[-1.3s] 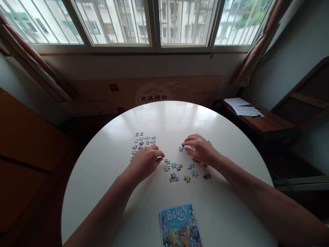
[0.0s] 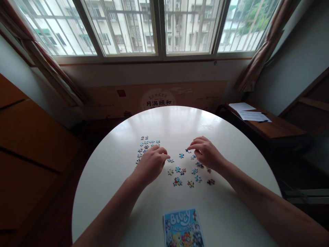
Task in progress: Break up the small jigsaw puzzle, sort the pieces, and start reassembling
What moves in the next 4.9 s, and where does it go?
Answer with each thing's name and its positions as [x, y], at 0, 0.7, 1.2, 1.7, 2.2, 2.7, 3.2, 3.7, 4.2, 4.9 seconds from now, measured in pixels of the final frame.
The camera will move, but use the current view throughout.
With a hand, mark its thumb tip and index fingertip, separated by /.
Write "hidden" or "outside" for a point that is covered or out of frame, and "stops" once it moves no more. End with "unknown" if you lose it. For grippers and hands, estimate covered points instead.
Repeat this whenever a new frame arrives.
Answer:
pale blue puzzle piece: [171, 161] [171, 161] [171, 160] [172, 148] [172, 137] stops
bright blue puzzle piece: [181, 155] [181, 155] [182, 156] [179, 139] stops
dark blue and white puzzle piece: [187, 150] [187, 151] [187, 150] [187, 150] [187, 149] [185, 136] stops
yellow-green puzzle piece: [171, 172] [171, 172] [171, 172] [171, 172] [171, 172] [171, 170] [173, 148] [173, 145] stops
sky blue puzzle piece: [177, 169] [177, 169] [177, 169] [177, 169] [177, 169] [177, 169] [177, 169] [177, 169] [180, 162] [179, 143]
left hand: [165, 158]/[171, 161] [159, 155]/[170, 155] [165, 160]/[173, 162] [170, 141]/[173, 141] [162, 153]/[173, 155] [166, 174]/[170, 178] [166, 148]/[173, 147] [168, 148]/[173, 149] [164, 163]/[172, 166] [171, 185]/[176, 190]
right hand: [195, 149]/[186, 152] [195, 151]/[186, 152] [184, 156]/[183, 157] [181, 138]/[179, 139] [190, 149]/[188, 151] [188, 135]/[185, 137] [190, 139]/[185, 141] [182, 170]/[181, 169] [181, 163]/[183, 165] [182, 164]/[180, 166]

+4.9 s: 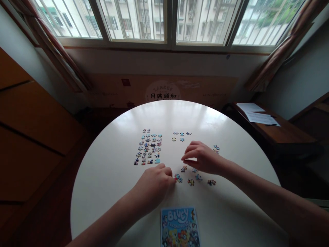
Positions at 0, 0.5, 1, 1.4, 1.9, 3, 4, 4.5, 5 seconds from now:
red and orange puzzle piece: [175, 180] [173, 165] [173, 147] stops
blue patterned puzzle piece: [179, 178] [175, 163] [178, 146] stops
brown multicolored puzzle piece: [184, 169] [184, 169] [184, 169] [184, 169] [182, 165] [188, 140] hidden hidden hidden
light blue and tan puzzle piece: hidden hidden hidden hidden [195, 155] [189, 137] stops
multicolored edge puzzle piece: [216, 147] hidden hidden hidden hidden hidden [201, 136] [161, 126] [158, 127]
left hand: [170, 182]/[175, 187] [165, 172]/[172, 172] [169, 154]/[173, 154] [168, 151]/[173, 151] [173, 171]/[182, 173] [181, 139]/[189, 140] [114, 127]/[123, 124] [123, 137]/[129, 134] [124, 136]/[130, 133]
right hand: [183, 161]/[181, 163] [181, 174]/[177, 172] [181, 150]/[180, 152] [187, 150]/[186, 153] [198, 155]/[194, 156] [201, 134]/[194, 134] [202, 136]/[201, 136] [161, 125]/[164, 126] unknown

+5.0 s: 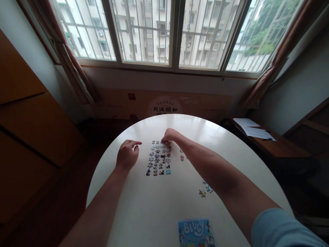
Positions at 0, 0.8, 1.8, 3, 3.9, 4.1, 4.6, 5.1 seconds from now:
tan and pink puzzle piece: hidden [220, 160] [199, 149] [193, 156] stops
navy and white puzzle piece: hidden hidden hidden hidden [216, 164] [215, 164] [210, 160] [201, 158]
left hand: [136, 146]/[141, 144] [136, 144]/[139, 142] [135, 144]/[138, 142] [135, 144]/[138, 142] [136, 143]/[138, 142] [137, 143]/[139, 142] [136, 143]/[138, 141] [176, 157]/[183, 157]

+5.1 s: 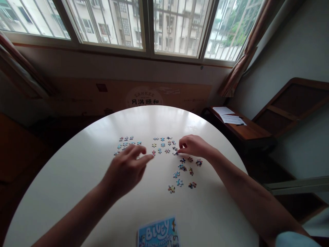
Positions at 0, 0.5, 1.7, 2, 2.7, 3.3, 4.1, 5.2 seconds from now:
dark blue puzzle piece: [182, 161] [180, 161] [154, 162] stops
yellow puzzle piece: [172, 189] [172, 189] [172, 189] [173, 190] [159, 176] [158, 176] hidden hidden
dark blue patterned puzzle piece: [182, 167] [182, 167] [182, 167] [182, 167] [183, 167] [166, 169] [163, 170] hidden
left hand: [141, 157]/[151, 156] [170, 161]/[181, 166] [145, 171]/[158, 171] [158, 188]/[173, 190] [144, 177]/[158, 177] [142, 176]/[156, 176] [149, 181]/[158, 181] [152, 174]/[168, 171]
right hand: [180, 152]/[184, 151] [193, 159]/[193, 157] [187, 154]/[180, 157] [194, 162]/[186, 167] [189, 167]/[186, 167] [171, 162]/[166, 162] [170, 173]/[168, 177] [183, 173]/[179, 177]

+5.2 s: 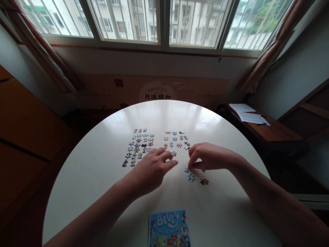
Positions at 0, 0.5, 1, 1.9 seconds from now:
light blue puzzle piece: [191, 178] [186, 166] [182, 161] [182, 162]
turquoise puzzle piece: [188, 169] [188, 169] [192, 161] [181, 152]
left hand: [163, 164]/[178, 163] [180, 174]/[187, 170] [174, 166]/[182, 162] [174, 167]/[182, 165]
right hand: [194, 167]/[190, 171] [187, 151]/[186, 155] [196, 163]/[193, 162] [187, 150]/[183, 152]

